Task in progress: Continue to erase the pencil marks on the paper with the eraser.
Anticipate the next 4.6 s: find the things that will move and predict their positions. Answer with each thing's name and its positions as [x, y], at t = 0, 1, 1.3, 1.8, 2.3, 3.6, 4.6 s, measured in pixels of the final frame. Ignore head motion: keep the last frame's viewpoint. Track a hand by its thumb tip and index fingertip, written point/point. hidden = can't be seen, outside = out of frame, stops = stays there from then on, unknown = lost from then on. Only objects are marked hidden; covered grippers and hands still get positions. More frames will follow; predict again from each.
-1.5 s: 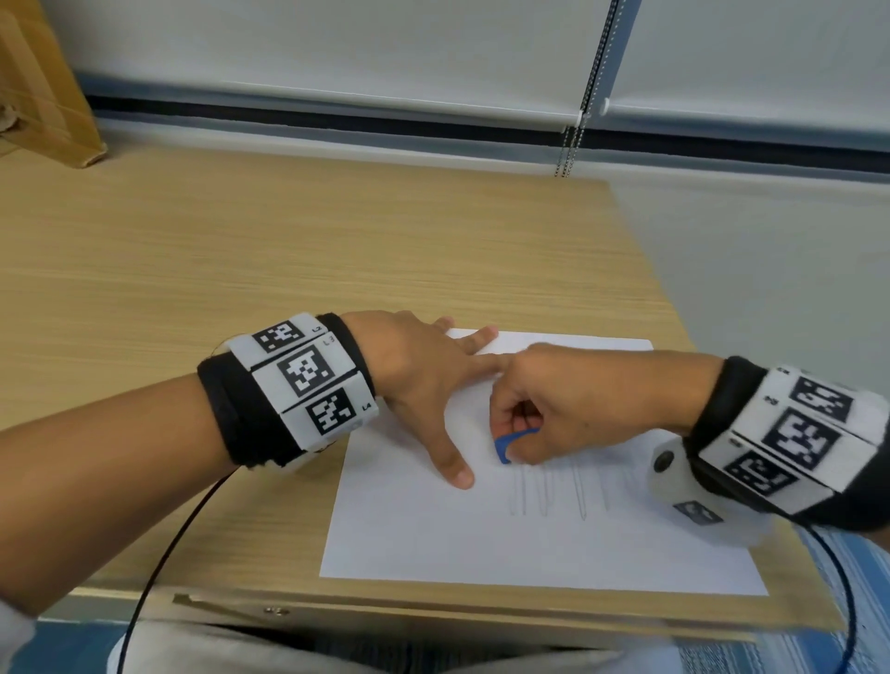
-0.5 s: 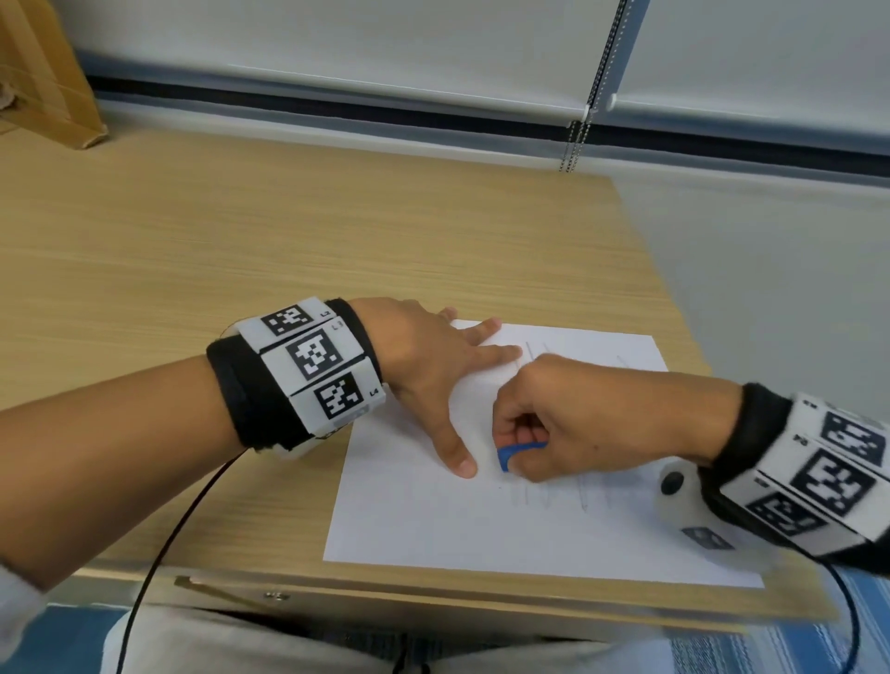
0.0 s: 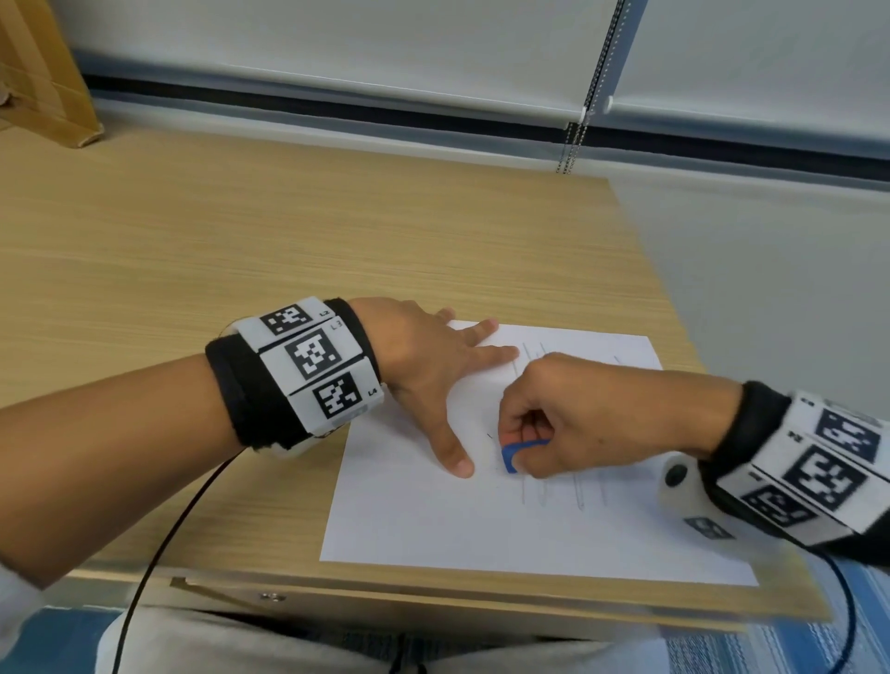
blue eraser: [519, 453] [535, 480] [529, 455] [514, 378] [514, 440] [519, 365] [512, 338]
left hand: [464, 477]/[515, 347] [460, 477]/[514, 347] [462, 479]/[501, 334] [461, 476]/[506, 338] [462, 479]/[500, 339] [460, 476]/[503, 328] [464, 476]/[496, 324]
right hand: [509, 461]/[513, 459] [525, 484]/[532, 479] [524, 465]/[528, 463] [509, 387]/[514, 389] [507, 444]/[516, 443] [515, 367]/[520, 367] [510, 347]/[506, 344]

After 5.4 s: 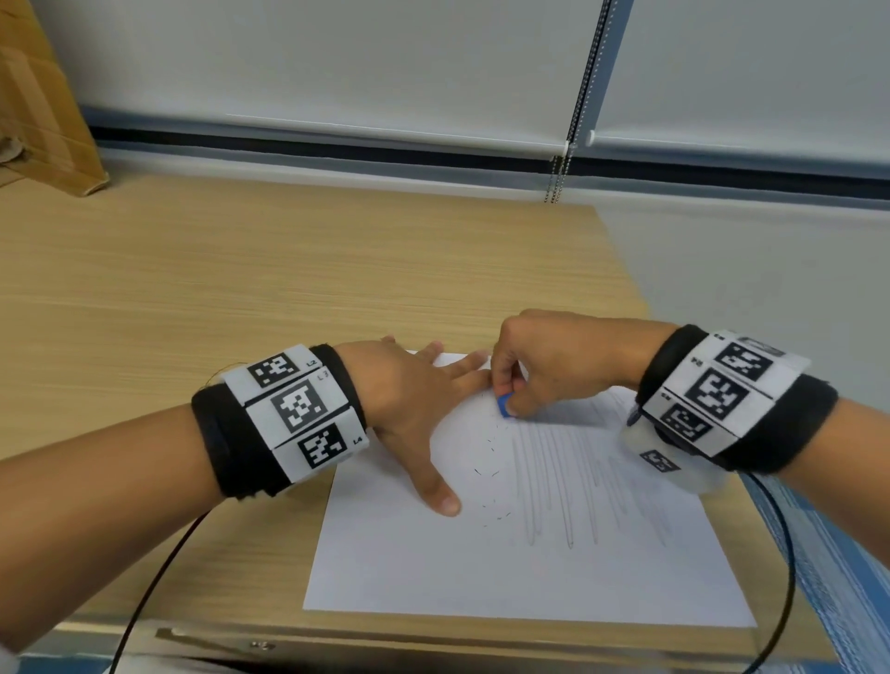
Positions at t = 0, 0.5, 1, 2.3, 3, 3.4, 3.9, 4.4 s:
blue eraser: [506, 404] [519, 453] [519, 489] [529, 486] [527, 481] [511, 389] [520, 438] [522, 438]
left hand: [446, 513]/[502, 369] [447, 515]/[505, 375] [444, 515]/[500, 378] [458, 505]/[489, 363] [482, 534]/[495, 361] [478, 536]/[488, 362] [481, 536]/[487, 360] [477, 542]/[505, 371]
right hand: [505, 415]/[507, 412] [512, 453]/[512, 449] [512, 491]/[509, 484] [521, 494]/[521, 489] [521, 497]/[521, 491] [511, 396]/[515, 396] [519, 437]/[518, 436] [520, 445]/[522, 445]

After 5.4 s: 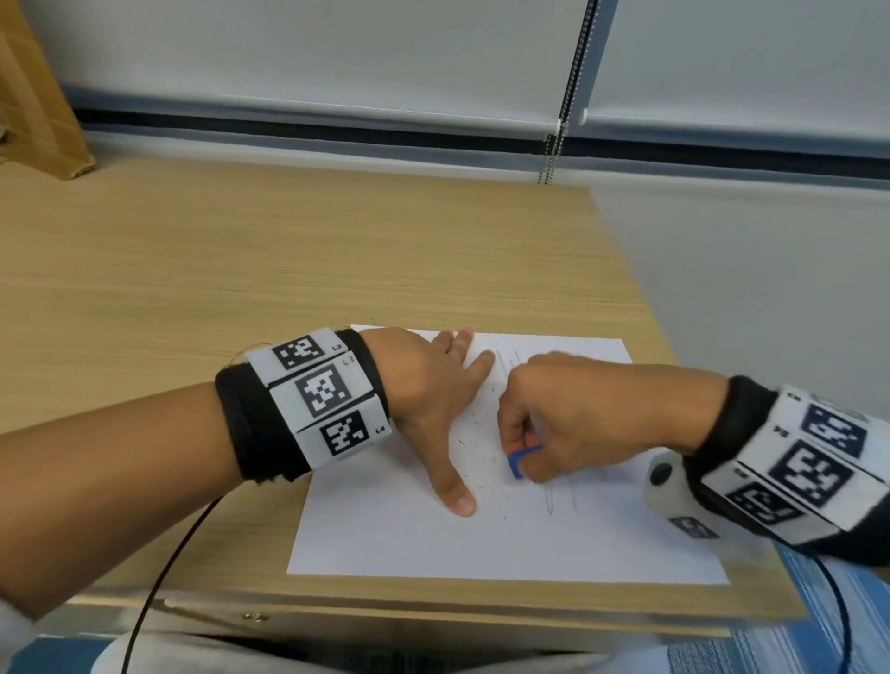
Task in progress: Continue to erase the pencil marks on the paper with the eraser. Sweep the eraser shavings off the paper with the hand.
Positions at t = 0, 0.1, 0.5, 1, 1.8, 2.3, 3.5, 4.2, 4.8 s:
blue eraser: [521, 460] [526, 461] [524, 461] [503, 363] [519, 388] [520, 411] [494, 353] [508, 411] [618, 511]
right hand: [513, 472]/[513, 466] [517, 472]/[520, 467] [520, 475]/[522, 466] [502, 368]/[502, 364] [512, 389]/[506, 386] [517, 414]/[513, 410] [496, 360]/[500, 359] [514, 417]/[510, 415] [586, 515]/[577, 500]

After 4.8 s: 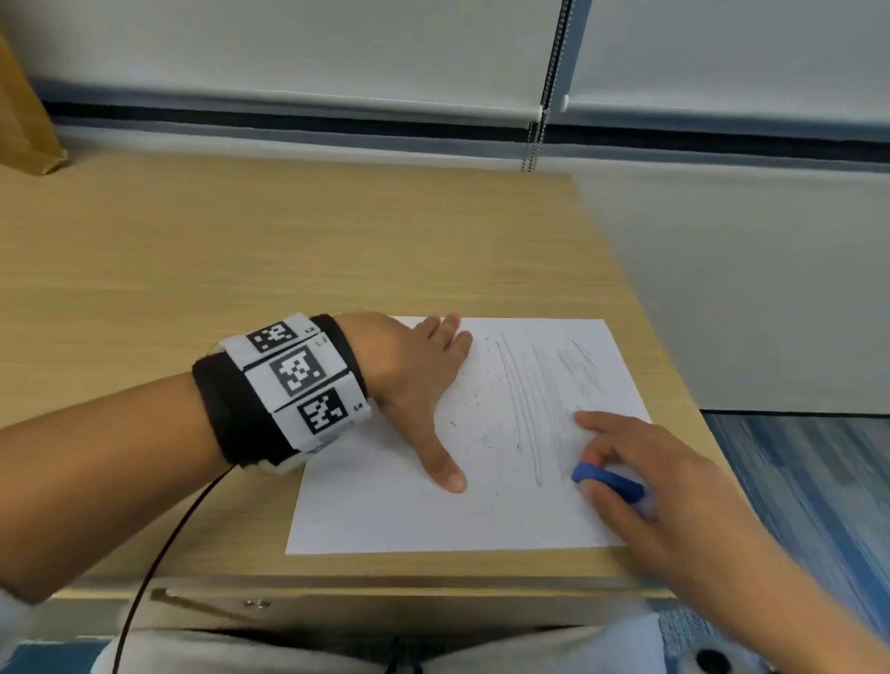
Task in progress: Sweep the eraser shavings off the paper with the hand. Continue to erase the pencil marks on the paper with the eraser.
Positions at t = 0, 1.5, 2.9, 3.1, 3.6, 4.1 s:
blue eraser: [606, 481] [609, 482] [609, 483] [610, 484] [501, 320] [471, 321]
left hand: [454, 489]/[464, 328] [502, 439]/[464, 342] [468, 453]/[447, 353] [457, 403]/[437, 317] [460, 405]/[455, 312] [456, 420]/[456, 308]
right hand: [577, 487]/[568, 472] [575, 499]/[572, 464] [576, 502]/[582, 497] [579, 494]/[567, 473] [491, 325]/[485, 327] [462, 328]/[470, 332]

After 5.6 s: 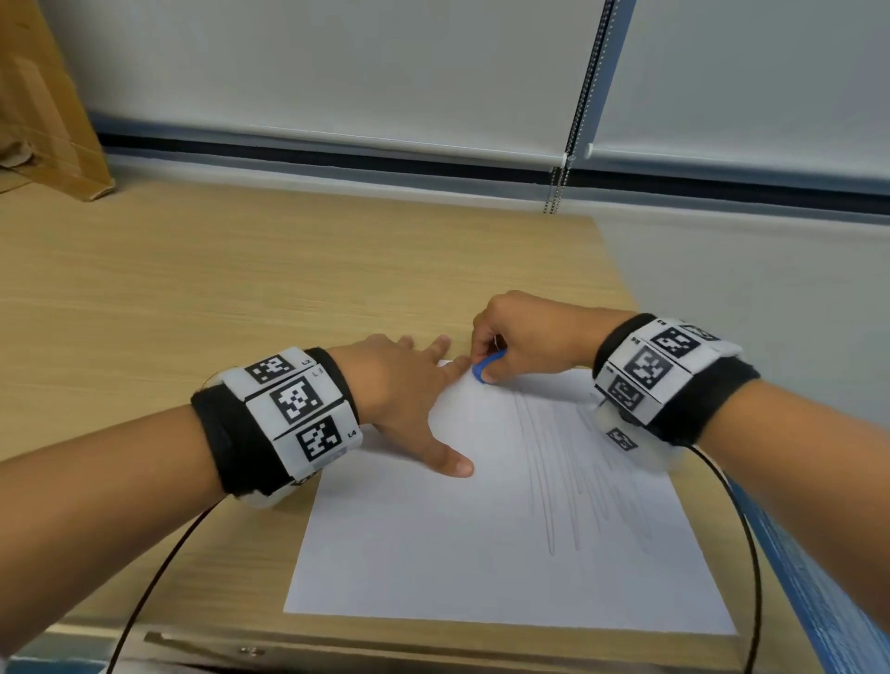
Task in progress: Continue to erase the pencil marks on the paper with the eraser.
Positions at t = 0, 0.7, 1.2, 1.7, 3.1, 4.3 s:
blue eraser: [485, 366] [506, 405] [521, 389] [520, 392] [524, 447] [532, 431]
left hand: [468, 471]/[474, 351] [468, 473]/[469, 352] [479, 476]/[501, 369] [475, 481]/[499, 369] [469, 490]/[496, 371] [497, 546]/[535, 405]
right hand: [480, 374]/[478, 372] [504, 411]/[503, 405] [515, 393]/[517, 393] [514, 400]/[518, 398] [518, 451]/[515, 443] [526, 444]/[527, 445]

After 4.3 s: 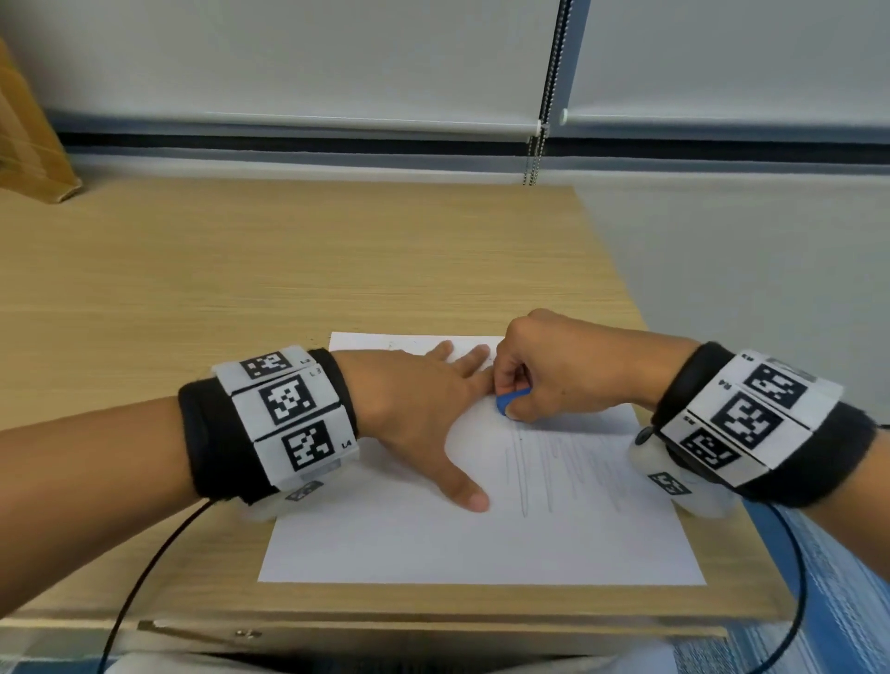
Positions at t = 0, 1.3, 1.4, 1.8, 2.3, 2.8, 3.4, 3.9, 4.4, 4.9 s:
blue eraser: [510, 400] [506, 450] [500, 396] [498, 356] [503, 362] [502, 356] [510, 400] [512, 384] [507, 389] [515, 416]
left hand: [478, 513]/[514, 374] [478, 507]/[477, 353] [478, 507]/[478, 352] [479, 504]/[474, 351] [481, 505]/[477, 355] [482, 506]/[487, 352] [482, 505]/[489, 351] [481, 504]/[491, 352] [482, 504]/[499, 353] [482, 508]/[498, 357]
right hand: [505, 413]/[506, 414] [500, 466]/[500, 457] [494, 405]/[497, 398] [494, 367]/[495, 360] [496, 368]/[496, 360] [495, 370]/[496, 362] [503, 403]/[501, 396] [505, 398]/[505, 391] [504, 403]/[514, 395] [510, 427]/[511, 418]

